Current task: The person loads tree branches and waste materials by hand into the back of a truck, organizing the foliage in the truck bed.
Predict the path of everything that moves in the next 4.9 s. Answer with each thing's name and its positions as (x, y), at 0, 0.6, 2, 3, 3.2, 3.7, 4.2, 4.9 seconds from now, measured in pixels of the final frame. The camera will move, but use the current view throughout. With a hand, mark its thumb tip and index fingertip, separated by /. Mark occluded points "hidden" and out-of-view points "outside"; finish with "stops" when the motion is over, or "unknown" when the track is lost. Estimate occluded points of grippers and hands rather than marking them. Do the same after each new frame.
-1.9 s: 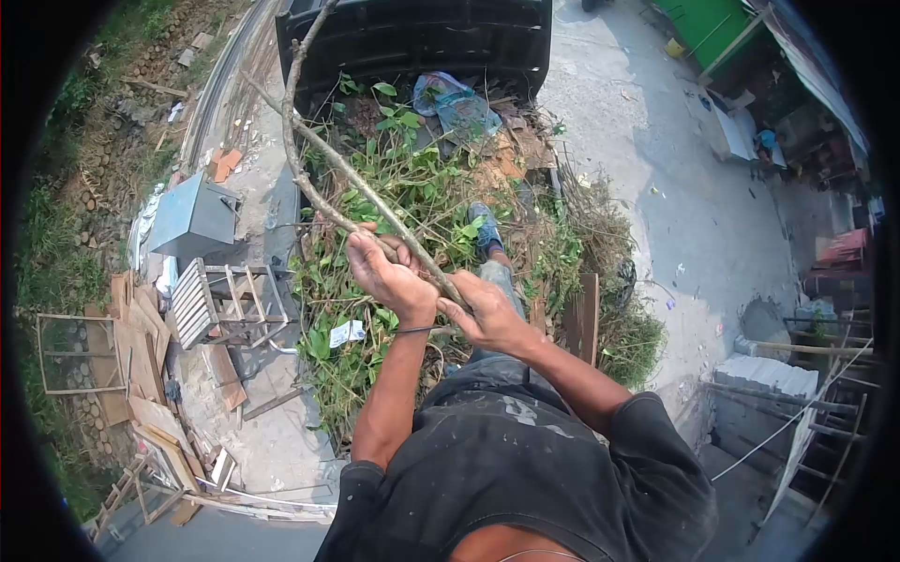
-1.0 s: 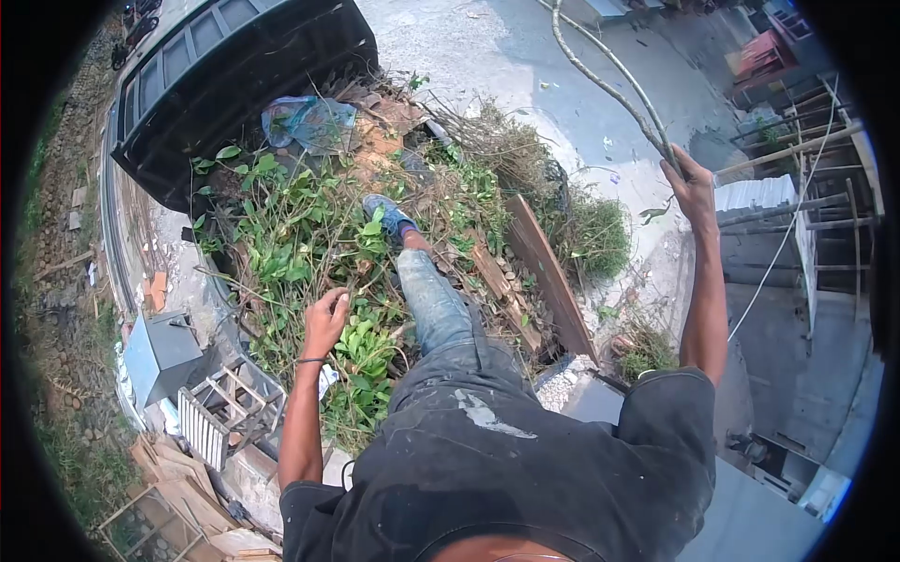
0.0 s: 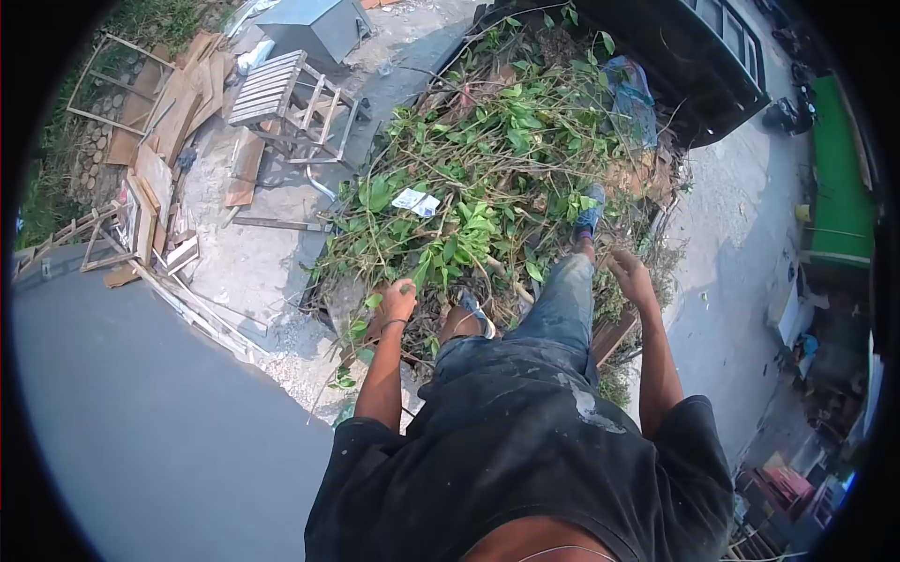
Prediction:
large bundle of leafy branches: (464, 169) (464, 169) (448, 172) (466, 178) (463, 184) (469, 191) (480, 196) (552, 208)
left hand: (412, 284)/(411, 282) (466, 192)/(479, 196) (457, 183)/(463, 185) (498, 208)/(500, 203) (489, 211)/(492, 205) (498, 228)/(501, 221) (471, 270)/(471, 272) (489, 192)/(467, 175)
right hand: (610, 264)/(614, 252) (459, 164)/(458, 155) (463, 154)/(469, 138) (502, 180)/(507, 160) (497, 187)/(504, 168) (505, 202)/(516, 184) (520, 213)/(531, 198) (538, 220)/(548, 202)

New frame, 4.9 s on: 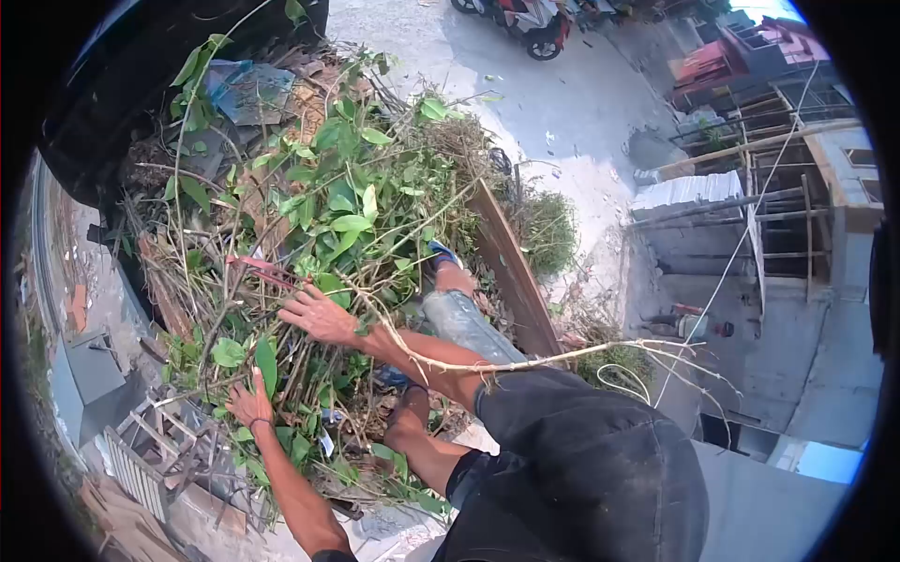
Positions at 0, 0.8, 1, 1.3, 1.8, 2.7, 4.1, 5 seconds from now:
large bundle of leafy branches: (295, 288) (368, 220) (323, 244) (353, 251) (369, 236) (371, 240) (290, 331) (313, 293)
left hand: (257, 370)/(234, 380) (260, 358)/(226, 379) (258, 355)/(226, 376) (250, 361)/(222, 380) (264, 356)/(230, 378) (266, 373)/(234, 398) (309, 389)/(333, 369) (302, 370)/(303, 359)
right hand: (302, 326)/(279, 310) (434, 344)/(409, 300) (474, 275)/(442, 251) (467, 250)/(445, 274) (469, 277)/(449, 297) (483, 268)/(460, 281) (249, 339)/(271, 330) (507, 341)/(487, 328)

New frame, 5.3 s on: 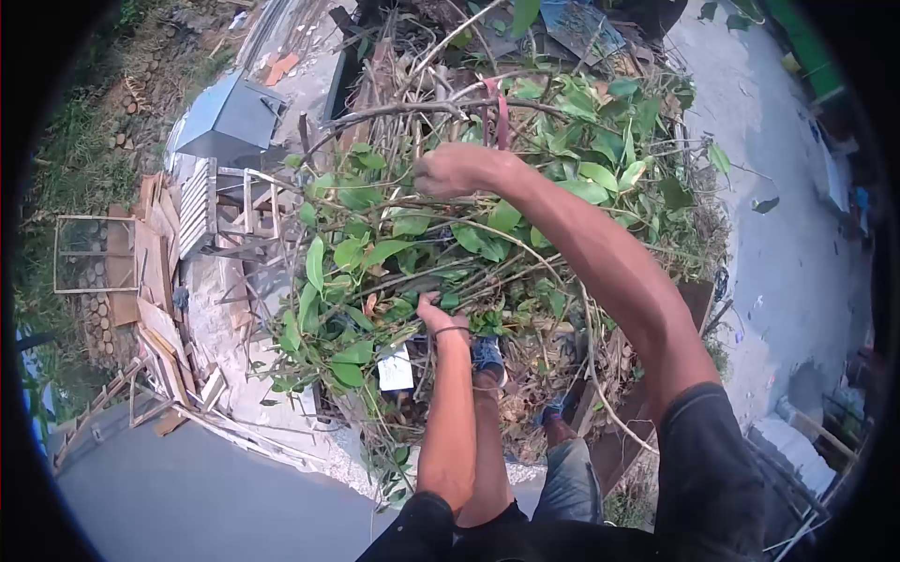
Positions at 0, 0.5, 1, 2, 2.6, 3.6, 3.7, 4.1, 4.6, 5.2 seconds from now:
large bundle of leafy branches: (457, 225) (419, 250) (448, 307) (506, 425) hidden hidden hidden (793, 444) hidden hidden
left hand: (430, 289)/(433, 284) (432, 285)/(436, 283) (423, 352)/(422, 337) (494, 439)/(504, 416) unknown
right hand: (417, 183)/(430, 181) (401, 207)/(418, 211) (403, 303)/(403, 295) (554, 449)/(559, 435) unknown

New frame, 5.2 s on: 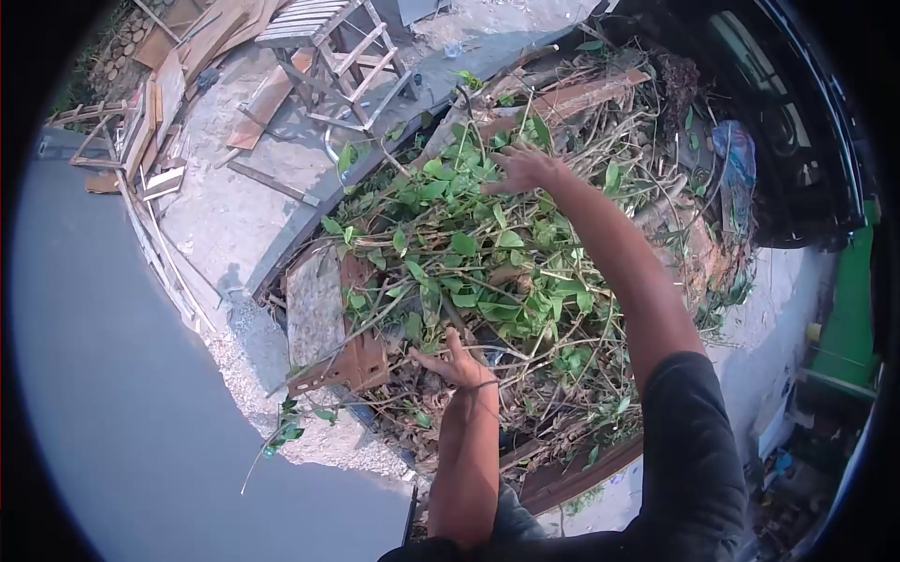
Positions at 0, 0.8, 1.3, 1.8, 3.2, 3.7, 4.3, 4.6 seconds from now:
smaller bundle of leafy branches: (499, 239) (490, 240) (549, 250) (543, 251) (589, 303) (594, 289) (554, 199) (561, 316)
left hand: (449, 330)/(413, 344) (457, 340)/(490, 322) (472, 386)/(491, 346) (497, 360)/(511, 349) (526, 384)/(545, 389) (495, 424)/(508, 421) (477, 373)/(471, 354) (437, 356)/(473, 331)
right hand: (485, 192)/(495, 152) (510, 224)/(525, 202) (561, 242)/(578, 224) (535, 246)/(561, 228) (574, 306)/(574, 294) (609, 303)/(613, 290) (558, 199)/(560, 166) (599, 380)/(585, 354)

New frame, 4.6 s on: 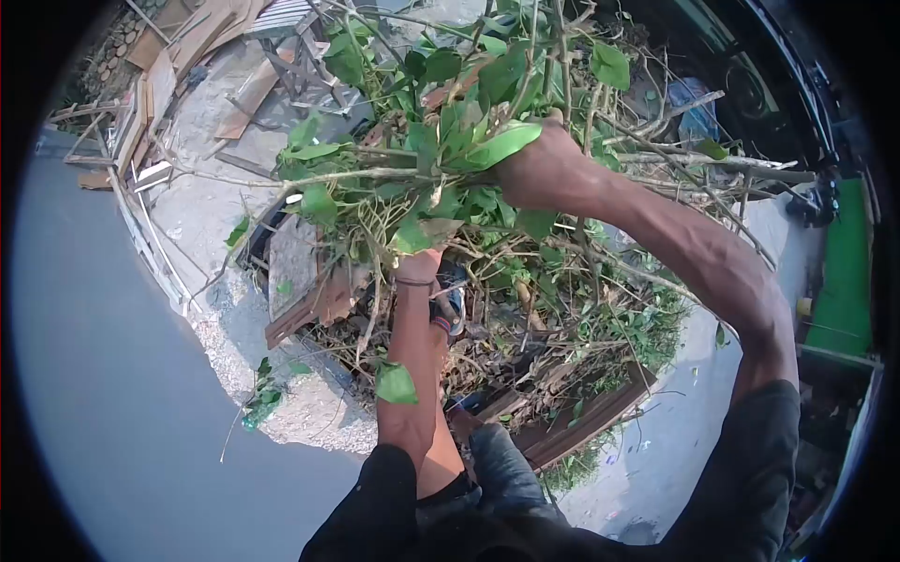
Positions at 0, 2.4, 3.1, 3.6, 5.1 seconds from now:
smaller bundle of leafy branches: (485, 162) hidden (603, 429) (596, 461) (596, 461)

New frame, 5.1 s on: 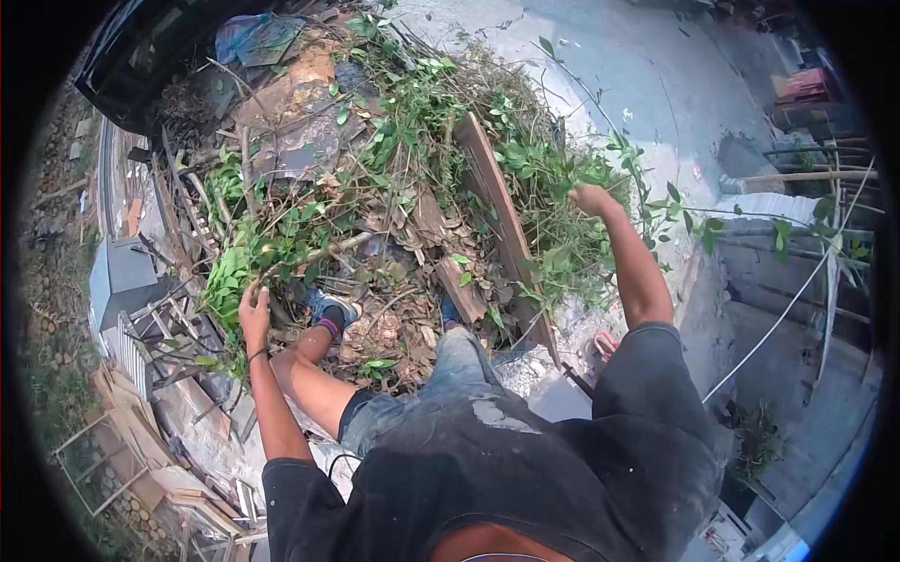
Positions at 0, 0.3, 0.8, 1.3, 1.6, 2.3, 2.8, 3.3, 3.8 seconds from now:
thin leafy sprig: (654, 197) (698, 180) hidden hidden hidden hidden hidden hidden hidden
handful of thin twigs: hidden hidden (395, 187) (441, 183) (595, 170) (677, 235) hidden hidden hidden
left hand: (264, 287)/(258, 280) (304, 279)/(297, 271) (367, 291)/(363, 280) (345, 292)/(344, 287) (376, 278)/(375, 272) (412, 263)/(411, 255) (430, 262)/(426, 254) (531, 270)/(550, 254) (540, 272)/(542, 257)
right hand: (571, 193)/(579, 189) (501, 335)/(508, 330) (398, 176)/(420, 184) (433, 172)/(435, 181) (582, 156)/(582, 167) (668, 182)/(681, 176) (540, 307)/(553, 293) (543, 321)/(551, 312) (552, 317)/(560, 310)

